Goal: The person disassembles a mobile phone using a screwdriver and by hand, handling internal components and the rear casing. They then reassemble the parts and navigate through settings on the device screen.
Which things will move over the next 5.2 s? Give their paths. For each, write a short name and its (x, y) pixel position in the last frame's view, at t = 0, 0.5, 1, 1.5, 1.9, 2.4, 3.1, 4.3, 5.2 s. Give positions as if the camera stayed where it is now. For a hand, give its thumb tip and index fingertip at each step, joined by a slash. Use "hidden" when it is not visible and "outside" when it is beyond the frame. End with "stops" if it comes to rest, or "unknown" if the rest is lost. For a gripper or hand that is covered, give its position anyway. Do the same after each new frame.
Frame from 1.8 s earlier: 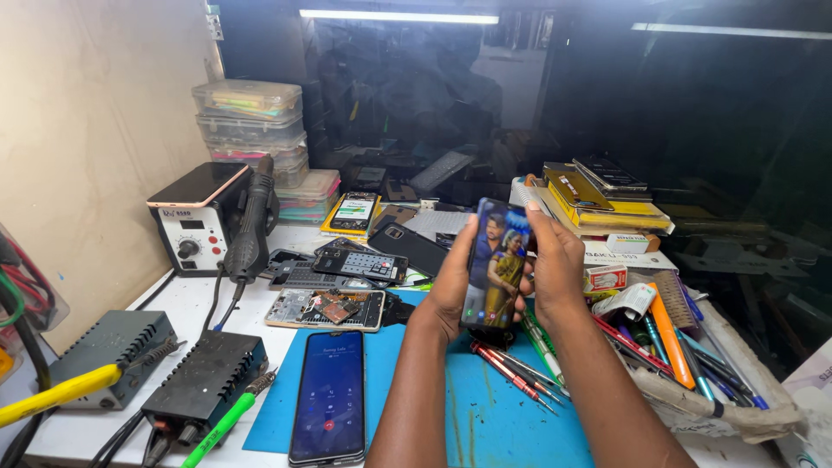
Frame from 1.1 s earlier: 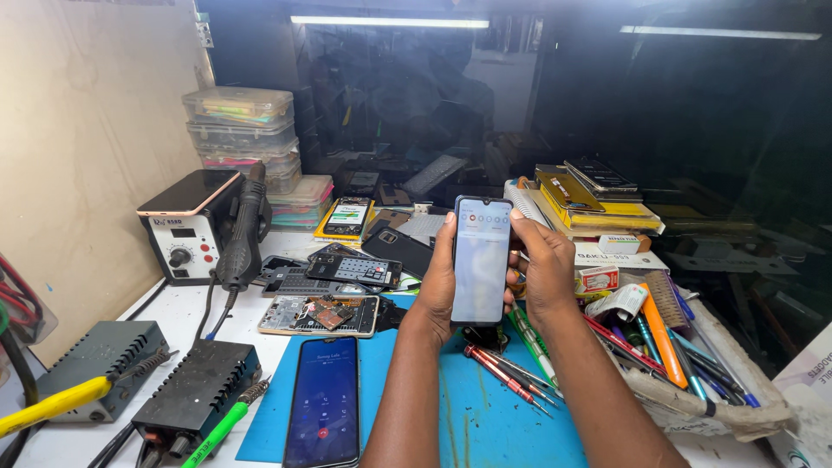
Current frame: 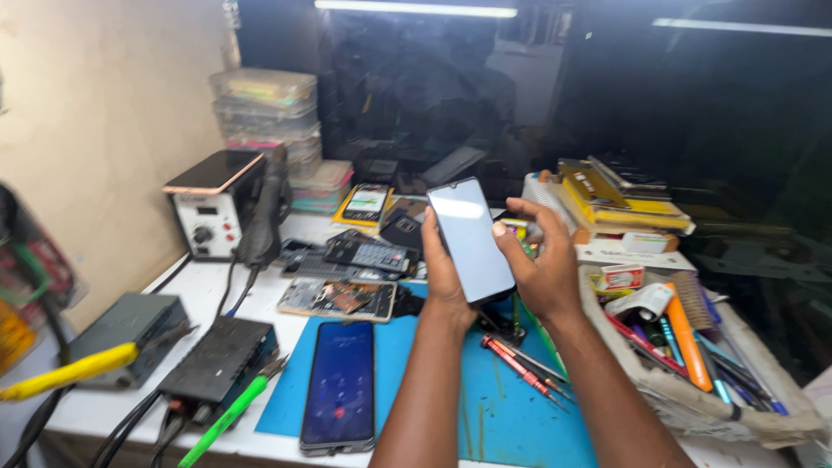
left hand: (423, 214)/(489, 212) (418, 223)/(469, 218) (421, 229)/(478, 227) (423, 229)/(485, 232) (412, 209)/(483, 209) (419, 205)/(484, 212) (424, 200)/(493, 224) (443, 205)/(507, 232) (449, 206)/(513, 240)
right hand: (502, 225)/(504, 204) (338, 411)/(329, 424) (346, 401)/(341, 406) (349, 410)/(342, 410) (485, 237)/(494, 202) (482, 242)/(482, 216) (485, 251)/(486, 228) (500, 228)/(490, 237) (514, 221)/(502, 247)

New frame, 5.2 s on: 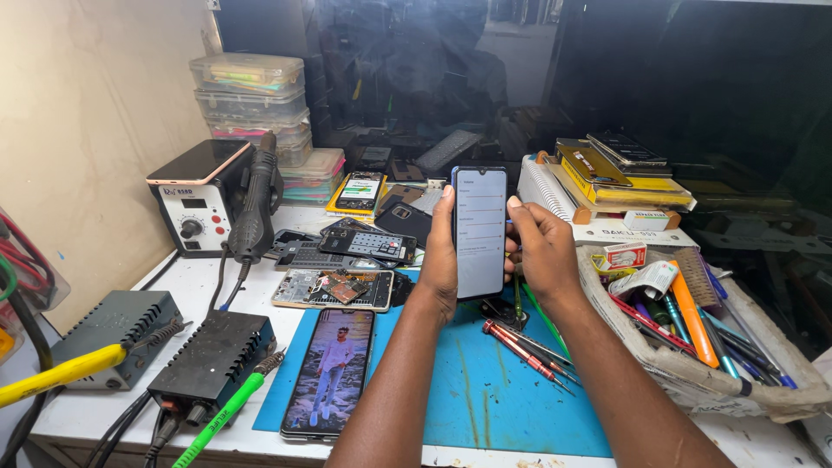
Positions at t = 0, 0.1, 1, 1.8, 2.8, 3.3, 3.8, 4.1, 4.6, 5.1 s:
blue smartphone with exposed back: (480, 233) (474, 229) (422, 228) (435, 221) (400, 219) (394, 228) (404, 227) (405, 224) (414, 220) (435, 219)
left hand: (444, 187)/(512, 222) (429, 185)/(506, 215) (391, 198)/(357, 208) (412, 201)/(375, 196) (382, 198)/(371, 187) (361, 202)/(372, 180) (373, 201)/(381, 180) (377, 198)/(385, 182) (387, 193)/(400, 191) (396, 206)/(406, 202)
right hand: (513, 201)/(501, 229) (514, 199)/(497, 219) (480, 236)/(476, 228) (488, 229)/(486, 226) (445, 252)/(446, 230) (427, 273)/(438, 247) (447, 256)/(447, 244) (451, 255)/(447, 242) (469, 242)/(463, 228) (483, 229)/(482, 220)

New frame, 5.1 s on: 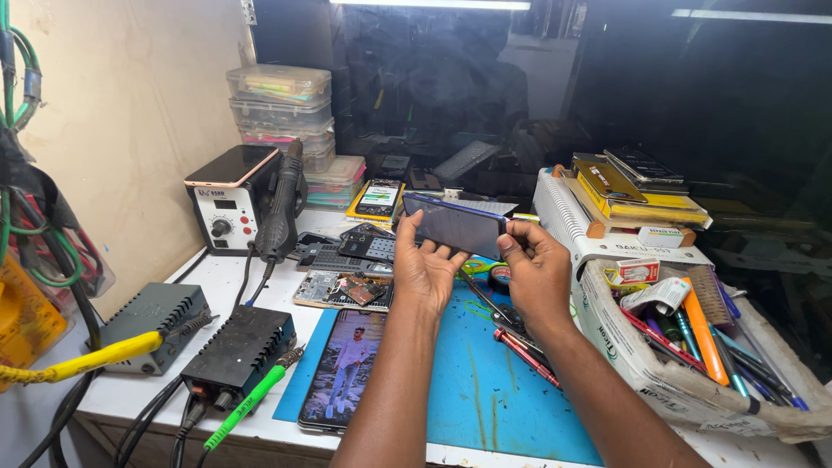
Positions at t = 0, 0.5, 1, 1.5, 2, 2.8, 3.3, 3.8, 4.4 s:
blue smartphone with exposed back: (454, 226) (452, 228) (449, 229) (447, 229) (438, 232) (417, 249) (416, 249) (433, 240) (434, 243)
left hand: (417, 213)/(425, 209) (425, 217)/(408, 202) (409, 211)/(412, 211) (411, 214)/(406, 205) (387, 209)/(411, 212) (363, 216)/(406, 208) (365, 214)/(408, 203) (439, 219)/(403, 218) (446, 222)/(407, 218)
right hand: (500, 237)/(498, 229) (497, 238)/(494, 230) (495, 239)/(492, 231) (495, 240)/(491, 232) (485, 253)/(479, 238) (455, 279)/(446, 269) (434, 291)/(440, 264) (468, 254)/(461, 239) (471, 256)/(461, 240)

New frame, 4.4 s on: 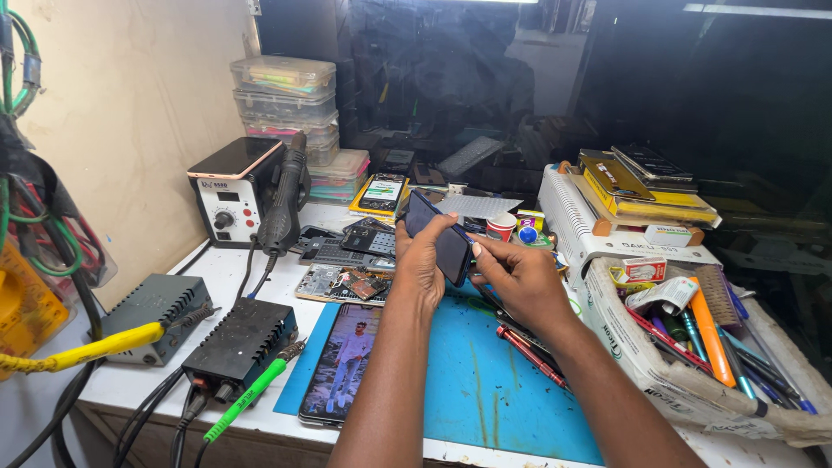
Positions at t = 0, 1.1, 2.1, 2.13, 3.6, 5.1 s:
blue smartphone with exposed back: (438, 238) (469, 249) (499, 269) (498, 269) (481, 265) (483, 266)
left hand: (450, 217)/(411, 212) (496, 240)/(430, 215) (522, 282)/(496, 216) (520, 282)/(495, 217) (508, 270)/(483, 211) (505, 276)/(490, 216)
right hand: (476, 251)/(466, 235) (496, 255)/(494, 263) (544, 219)/(533, 223) (544, 220)/(533, 226) (531, 225)/(516, 226) (534, 221)/(511, 219)

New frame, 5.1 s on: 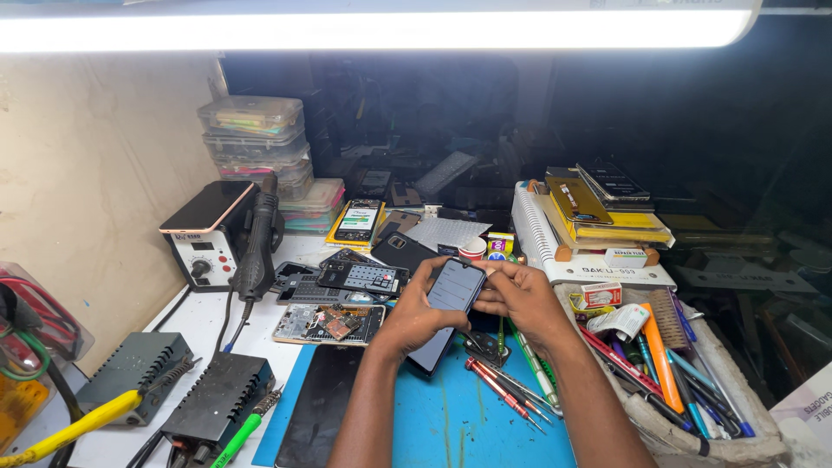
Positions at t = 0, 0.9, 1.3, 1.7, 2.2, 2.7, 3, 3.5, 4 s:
blue smartphone with exposed back: (443, 313) (420, 277) (404, 282) (405, 285) (415, 292) (408, 289) stops
left hand: (462, 326)/(449, 262) (397, 247)/(418, 251) (382, 251)/(393, 250) (392, 252)/(399, 255) (406, 255)/(399, 254) (393, 253)/(401, 249) (397, 253)/(385, 252) (402, 255)/(372, 253) (397, 251)/(392, 247)
right hand: (488, 269)/(470, 264) (439, 291)/(443, 274) (435, 308)/(426, 273) (433, 303)/(433, 274) (444, 288)/(444, 285) (431, 300)/(424, 272) (438, 292)/(428, 275) (446, 297)/(434, 275) (442, 289)/(433, 269)

